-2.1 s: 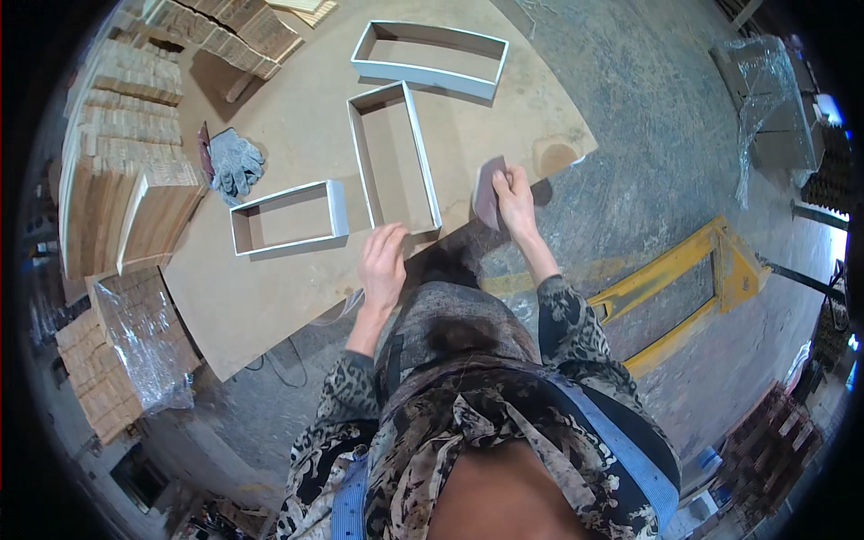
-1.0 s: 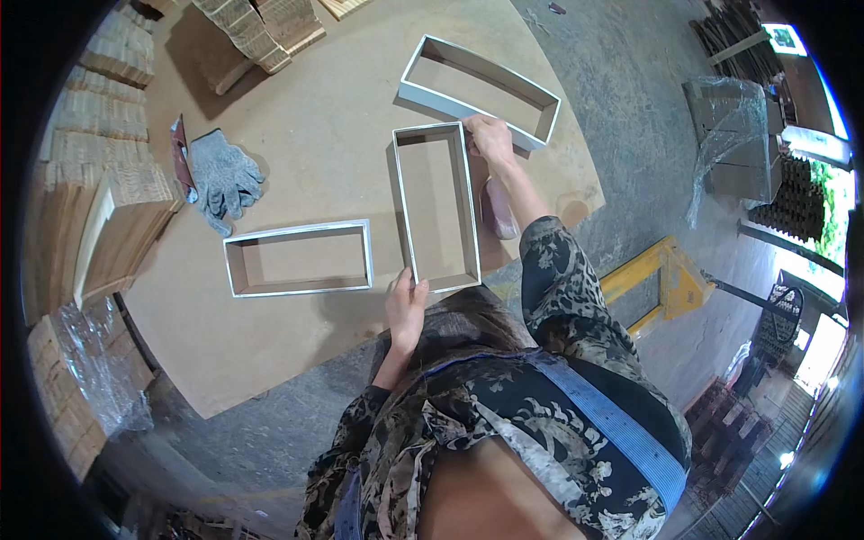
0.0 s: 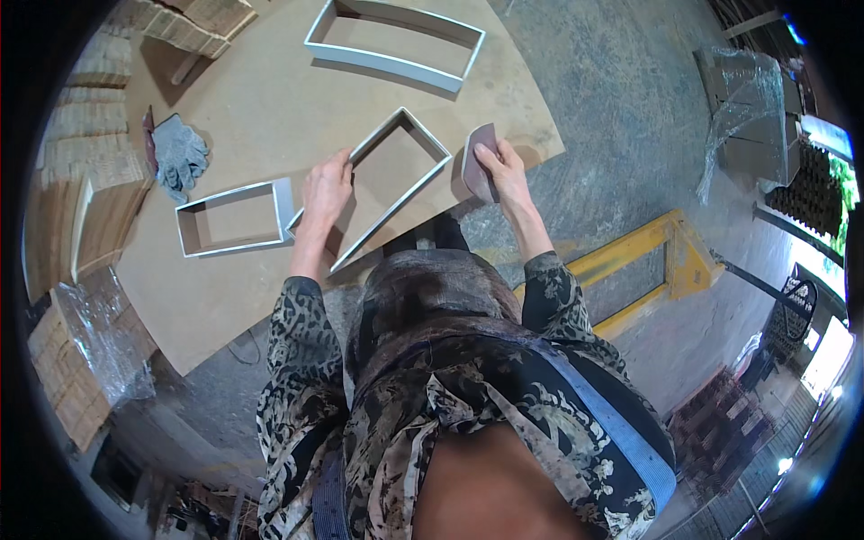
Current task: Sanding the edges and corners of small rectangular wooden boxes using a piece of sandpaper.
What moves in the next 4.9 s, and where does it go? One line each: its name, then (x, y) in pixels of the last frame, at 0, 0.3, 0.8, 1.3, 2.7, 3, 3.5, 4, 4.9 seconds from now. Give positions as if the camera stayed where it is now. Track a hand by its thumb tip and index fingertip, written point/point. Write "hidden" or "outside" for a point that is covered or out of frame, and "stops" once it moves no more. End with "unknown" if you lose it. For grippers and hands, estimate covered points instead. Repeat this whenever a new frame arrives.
folded maroon sandpaper: (479, 162) (464, 173) (456, 169) (449, 186) (453, 181) (460, 195) (451, 168) (449, 186) (492, 169)
left hand: (345, 167)/(349, 149) (380, 159)/(373, 124) (384, 177)/(372, 143) (383, 177)/(370, 144) (385, 174)/(371, 141) (383, 173)/(368, 141) (384, 174)/(369, 140) (384, 175)/(368, 142) (394, 194)/(381, 167)
right hand: (479, 149)/(480, 141) (461, 155)/(469, 153) (455, 152)/(474, 157) (455, 162)/(471, 166) (457, 166)/(470, 169) (466, 177)/(478, 176) (456, 152)/(464, 154) (455, 159)/(464, 159) (500, 150)/(507, 149)

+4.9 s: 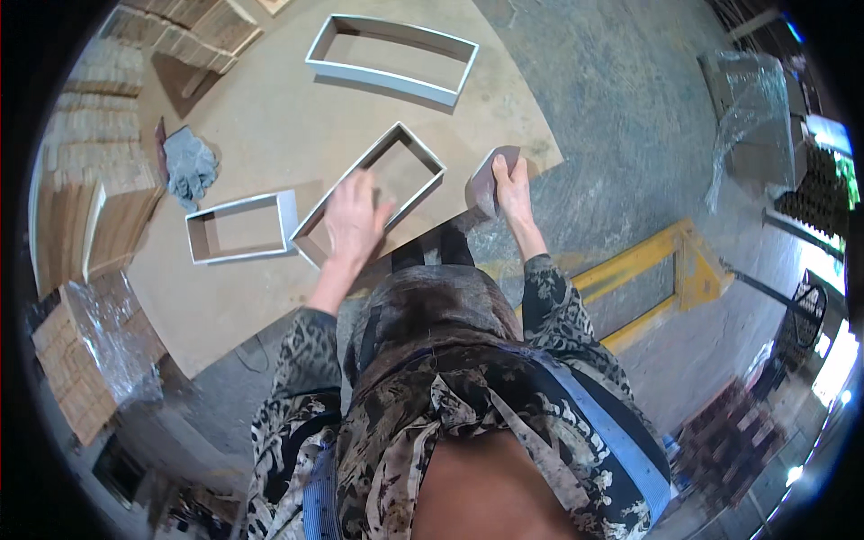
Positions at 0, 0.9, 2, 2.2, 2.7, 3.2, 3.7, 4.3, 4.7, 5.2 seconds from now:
white rectangular wooden box: (367, 197) (312, 141) stops
white rectangular wooden box: (391, 58) (396, 50) (420, 46) (423, 46) (425, 65) (426, 65) (449, 86) (451, 89) (453, 93) (450, 99)
folded maroon sandpaper: (489, 180) (437, 144) (437, 144) (426, 142) (502, 179) (512, 195) (524, 189) (521, 194) (517, 181) (486, 172)
left hand: (391, 206)/(377, 179) (306, 176)/(280, 160) (329, 114)/(325, 91) (357, 72)/(354, 54) (401, 137)/(411, 124) (418, 139)/(429, 135) (460, 163)/(468, 155) (457, 169)/(471, 163) (449, 133)/(454, 121) (465, 137)/(488, 119)
right hand: (496, 159)/(504, 159) (429, 89)/(424, 62) (467, 96)/(477, 76) (438, 156)/(454, 135) (495, 178)/(508, 170) (502, 197)/(513, 188) (513, 189)/(521, 178) (512, 193)/(520, 181) (508, 178)/(513, 169) (486, 168)/(500, 166)

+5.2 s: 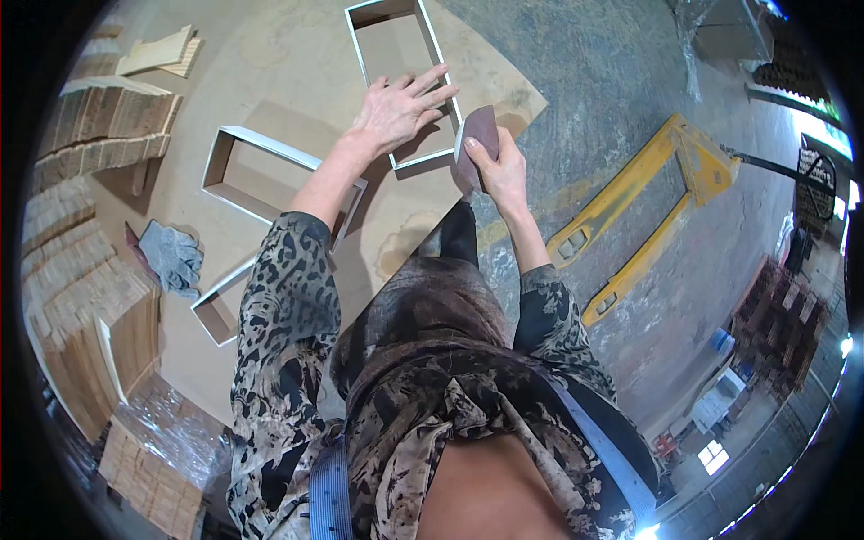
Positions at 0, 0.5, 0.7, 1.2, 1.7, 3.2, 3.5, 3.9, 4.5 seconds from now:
folded maroon sandpaper: (474, 148) (520, 148) (509, 165) (522, 186) (482, 167) (480, 148) (476, 153) (472, 158) (480, 147)
right hand: (471, 142)/(484, 133) (506, 143)/(513, 130) (507, 155)/(510, 142) (532, 164)/(513, 174) (490, 147)/(481, 146) (483, 137)/(495, 144) (480, 135)/(493, 142) (477, 140)/(489, 151) (482, 135)/(491, 144)

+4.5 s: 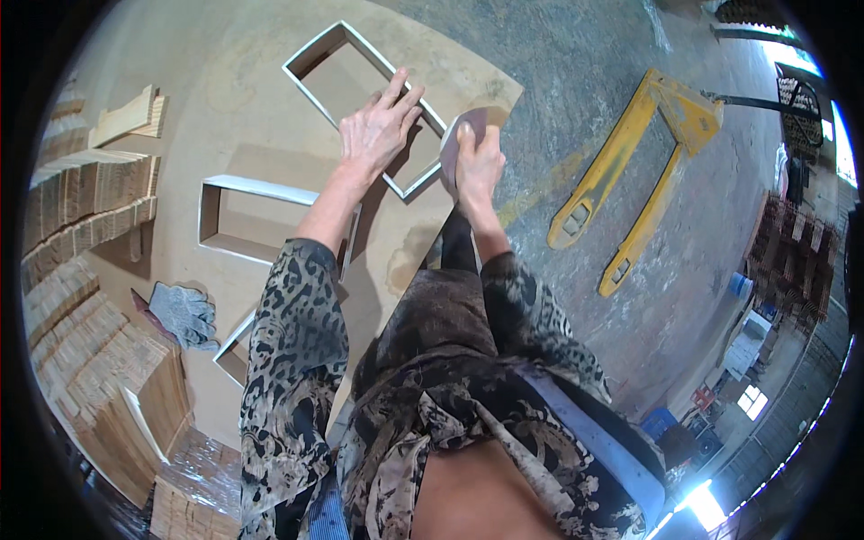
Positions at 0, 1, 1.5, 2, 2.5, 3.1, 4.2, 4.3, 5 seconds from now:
folded maroon sandpaper: (463, 148) (461, 151) (454, 167) (455, 165) (458, 165) (456, 169) (482, 189) (478, 176) (451, 172)
right hand: (462, 137)/(473, 143) (463, 140)/(474, 147) (462, 141)/(473, 148) (457, 150)/(471, 155) (456, 155)/(469, 158) (461, 150)/(478, 144) (485, 170)/(490, 177) (483, 161)/(489, 168) (458, 146)/(470, 148)

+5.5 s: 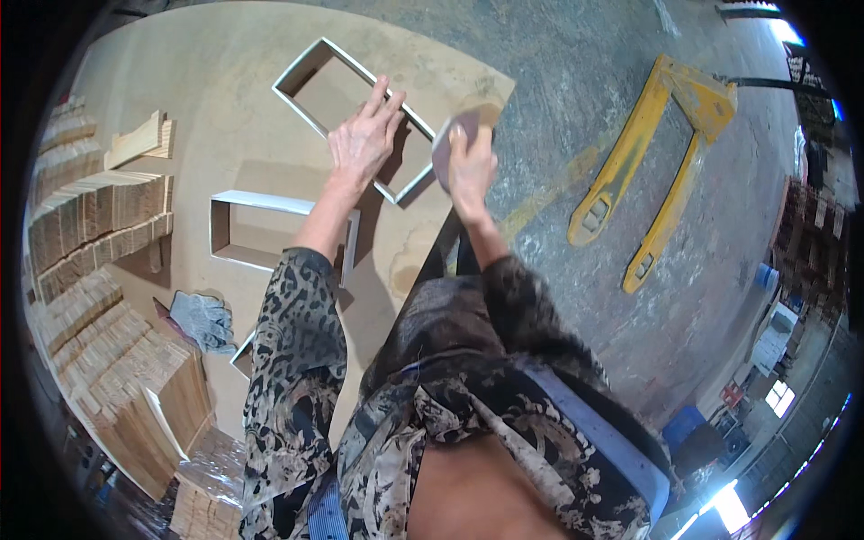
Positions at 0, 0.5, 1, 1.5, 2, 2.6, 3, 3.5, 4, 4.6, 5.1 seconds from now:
folded maroon sandpaper: (454, 151) (451, 157) (444, 175) (450, 176) (457, 160) (452, 175) (448, 157) (547, 205) (568, 196) (510, 176) (449, 162)
left hand: (397, 117)/(400, 99) (401, 117)/(401, 97) (402, 118)/(404, 99) (403, 115)/(403, 97) (402, 116)/(403, 97) (404, 115)/(404, 96) (399, 116)/(401, 98) (388, 135)/(390, 114) (426, 154)/(422, 157) (424, 156)/(425, 159) (372, 162)/(364, 131)
right hand: (454, 138)/(468, 143) (451, 141)/(464, 143) (448, 148)/(464, 145) (452, 151)/(465, 154) (459, 143)/(472, 147) (456, 150)/(471, 150) (450, 144)/(465, 144) (548, 185)/(551, 191) (571, 178)/(572, 184) (513, 163)/(518, 166) (445, 142)/(464, 144)

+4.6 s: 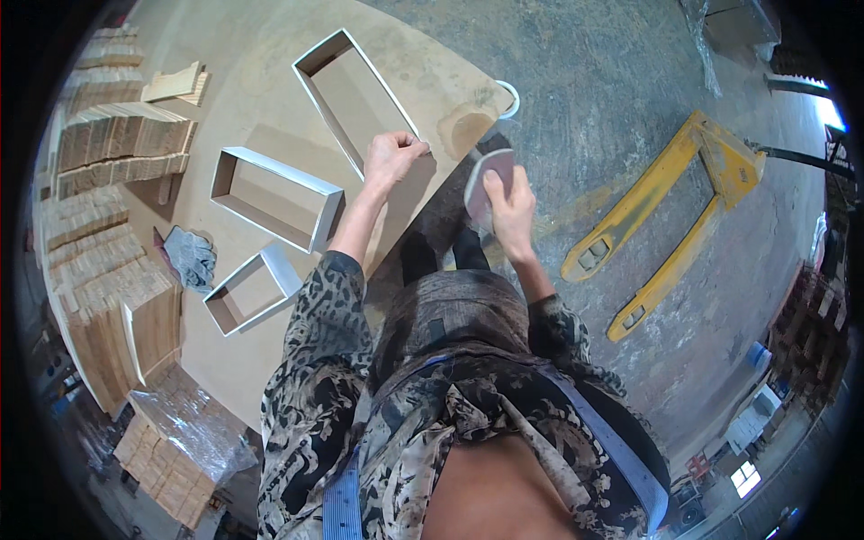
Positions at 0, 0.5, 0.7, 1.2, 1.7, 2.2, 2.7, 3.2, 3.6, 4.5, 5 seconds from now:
white rectangular wooden box: (360, 104) (362, 105) (369, 106) (369, 106) (372, 105) (374, 105) (374, 104) (376, 105) (373, 106) (321, 131) (295, 139)
white rectangular wooden box: (251, 289) (251, 289) (251, 289) (251, 289) (251, 289) (251, 289) (251, 289) (251, 289) (251, 289) (258, 293) (274, 283)
folded maroon sandpaper: (487, 184) (439, 161) (443, 160) (447, 159) (438, 180) (447, 169) (452, 159) (466, 172) (501, 129) (406, 96) (406, 96)
left hand: (417, 151)/(417, 155) (368, 147)/(368, 118) (371, 149)/(373, 116) (371, 145)/(373, 116) (372, 145)/(371, 118) (374, 144)/(373, 118) (375, 147)/(374, 119) (371, 147)/(371, 118) (358, 157)/(341, 121) (274, 251)/(250, 259) (289, 253)/(280, 261)
right hand: (490, 172)/(498, 177) (436, 142)/(456, 148) (440, 143)/(457, 151) (446, 140)/(461, 151) (443, 154)/(458, 165) (447, 149)/(458, 160) (452, 150)/(466, 162) (472, 155)/(480, 167) (506, 113)/(521, 114) (350, 118)/(361, 105) (326, 125)/(324, 100)

